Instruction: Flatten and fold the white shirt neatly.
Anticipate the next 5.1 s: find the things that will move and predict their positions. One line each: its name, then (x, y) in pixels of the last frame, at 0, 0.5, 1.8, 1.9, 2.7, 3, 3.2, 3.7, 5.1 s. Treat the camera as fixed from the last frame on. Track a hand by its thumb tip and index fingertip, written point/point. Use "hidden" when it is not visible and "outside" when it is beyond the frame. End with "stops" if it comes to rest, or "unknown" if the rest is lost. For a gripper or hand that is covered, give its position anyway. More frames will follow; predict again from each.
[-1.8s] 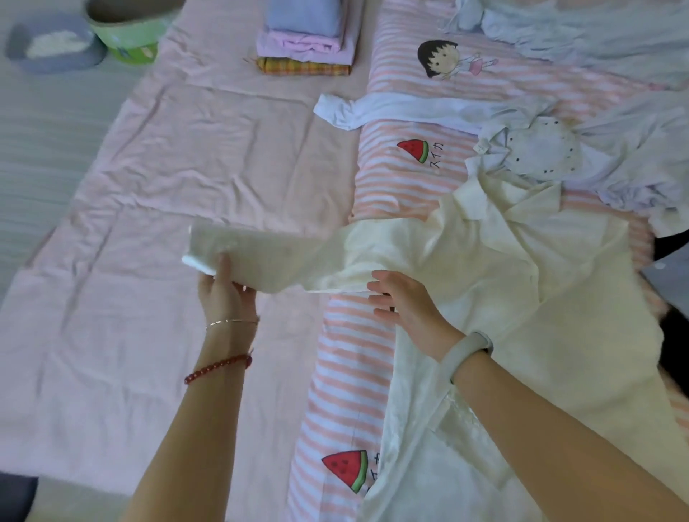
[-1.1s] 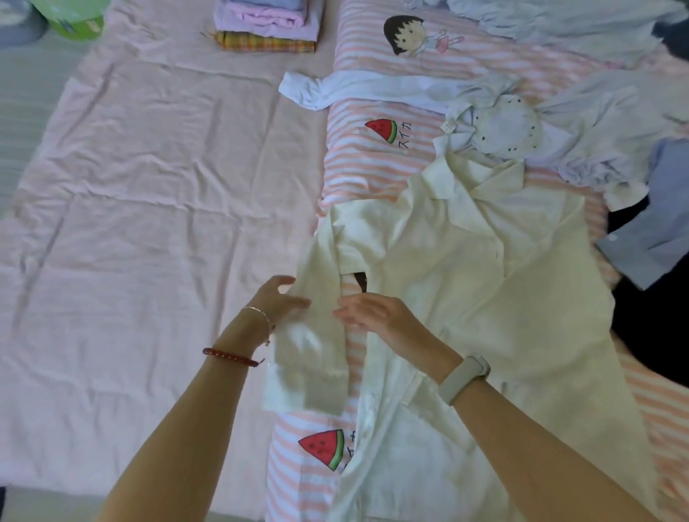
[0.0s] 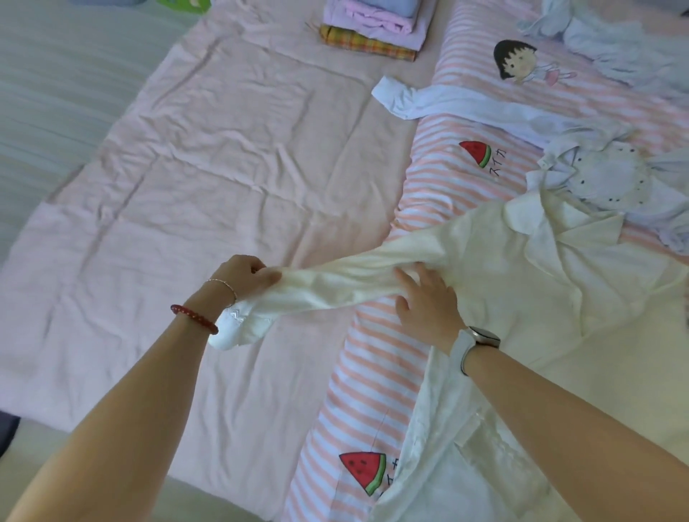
white long-sleeved shirt: (560, 371) (566, 401) (558, 406) (555, 403) (591, 427) (576, 409) (594, 403) (558, 331) (554, 470)
left hand: (277, 268)/(269, 276) (389, 317)/(394, 308) (485, 477)/(482, 433) (484, 458)/(469, 413) (541, 427)/(526, 381) (523, 410)/(514, 375) (539, 325)/(530, 313) (534, 213)/(513, 192) (521, 487)/(489, 465)
right hand: (398, 293)/(394, 263) (466, 381)/(457, 392) outside/(604, 490) outside/(598, 498) outside/(639, 488) (643, 492)/(620, 474) (688, 384)/(663, 372) (626, 224)/(620, 233) outside

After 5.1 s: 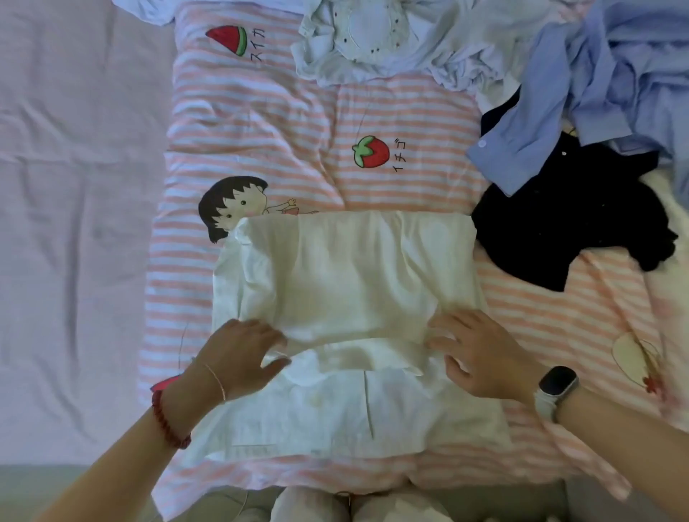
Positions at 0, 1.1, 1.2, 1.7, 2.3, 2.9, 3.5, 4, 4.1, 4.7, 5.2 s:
white long-sleeved shirt: (350, 328) (352, 326) (351, 319) (350, 253) (352, 285) (353, 287) (335, 286) (263, 296) (261, 295) (270, 289) (277, 290)
left hand: (296, 353)/(289, 346) (228, 235)/(225, 229) (227, 220)/(222, 215) (189, 179)/(187, 172) (283, 303)/(275, 273) (344, 276)/(329, 243) (372, 285)/(372, 260) (197, 266)/(225, 279) (221, 271)/(221, 285) (238, 255)/(193, 230) (233, 253)/(215, 266)
right hand: (446, 353)/(432, 344) (443, 222)/(437, 212) (448, 208)/(446, 196) (488, 171)/(499, 168) (427, 299)/(429, 281) (483, 281)/(492, 278) (434, 265)/(435, 242) (237, 285)/(230, 268) (274, 275)/(268, 256) (288, 281)/(290, 253) (327, 275)/(330, 282)

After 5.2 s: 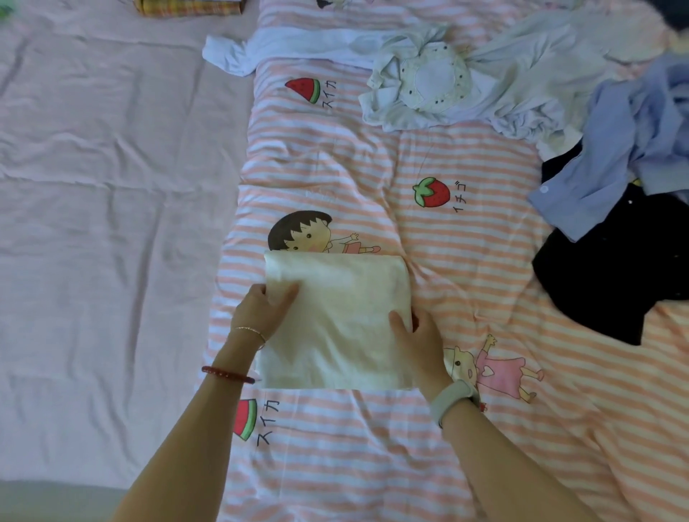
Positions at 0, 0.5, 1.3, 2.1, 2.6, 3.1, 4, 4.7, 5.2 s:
white long-sleeved shirt: (337, 321) (322, 391) outside outside outside outside outside outside outside
left hand: (298, 281)/(277, 293) (262, 362)/(260, 354) outside outside outside outside outside outside outside
right hand: (389, 309)/(390, 316) (375, 352)/(376, 340) outside outside outside outside outside outside outside

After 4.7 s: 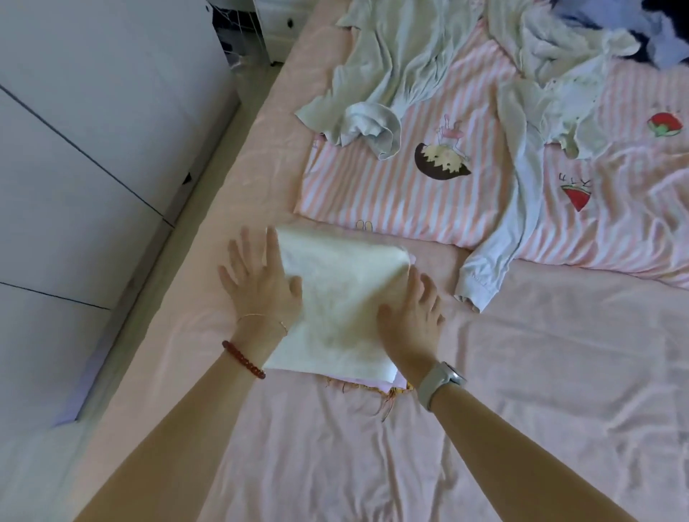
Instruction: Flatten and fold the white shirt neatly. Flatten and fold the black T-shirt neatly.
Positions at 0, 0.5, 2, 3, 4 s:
left hand: (293, 276)/(269, 230) (336, 277)/(331, 241) outside outside outside
right hand: (389, 305)/(411, 269) (360, 288)/(362, 257) unknown

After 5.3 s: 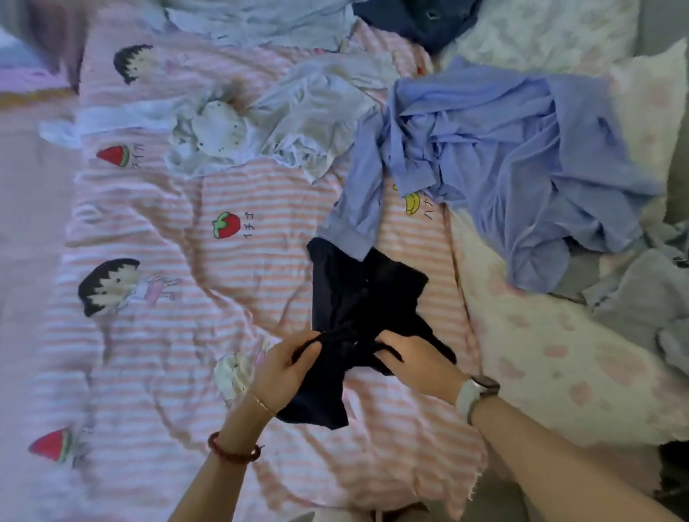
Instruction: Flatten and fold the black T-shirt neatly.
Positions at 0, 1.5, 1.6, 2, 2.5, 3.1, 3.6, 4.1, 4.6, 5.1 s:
black collared T-shirt: (355, 323) (321, 317) (317, 293) (330, 334) (329, 335) (342, 347) (317, 315) (330, 340) (267, 235) (255, 274)
left hand: (324, 340)/(336, 343) (151, 324)/(164, 319) (142, 312)/(150, 307) (260, 362)/(245, 348) (325, 368)/(331, 362) (316, 335)/(304, 301) (268, 376)/(258, 355) (258, 327)/(235, 309) (135, 199)/(155, 212) (172, 325)/(144, 320)
right hand: (375, 349)/(370, 354) (425, 258)/(422, 262) (447, 238)/(442, 235) (384, 394)/(371, 382) (398, 330)/(396, 319) (408, 379)/(405, 365) (365, 220)/(357, 226) (373, 362)/(377, 367) (300, 196)/(309, 167) (301, 236)/(318, 242)

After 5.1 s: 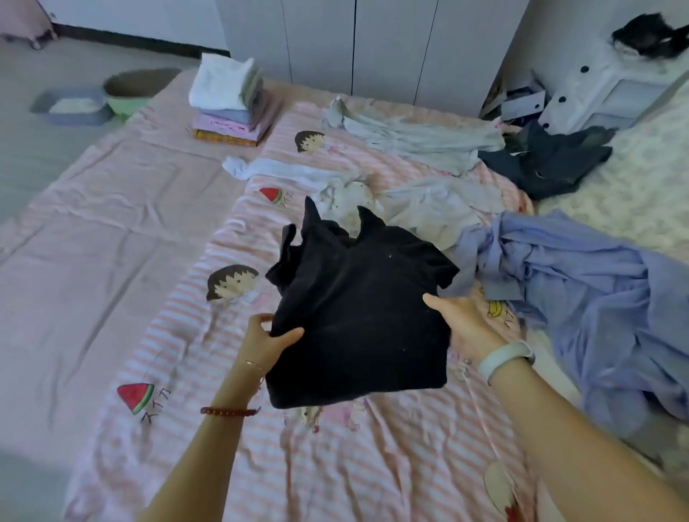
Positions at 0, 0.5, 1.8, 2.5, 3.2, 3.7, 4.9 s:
black collared T-shirt: (361, 312) (355, 358) (354, 376) (349, 368) (357, 364) (358, 367) (361, 375)
left hand: (302, 327)/(277, 315) (284, 403)/(284, 411) (288, 316)/(274, 301) (239, 309)/(233, 314) (315, 288)/(301, 274) (309, 291)/(295, 293) (301, 307)/(291, 296)
right hand: (420, 295)/(425, 305) (433, 423)/(426, 417) (396, 334)/(401, 315) (338, 264)/(340, 263) (397, 286)/(405, 283) (397, 289)/(405, 283) (417, 304)/(415, 298)

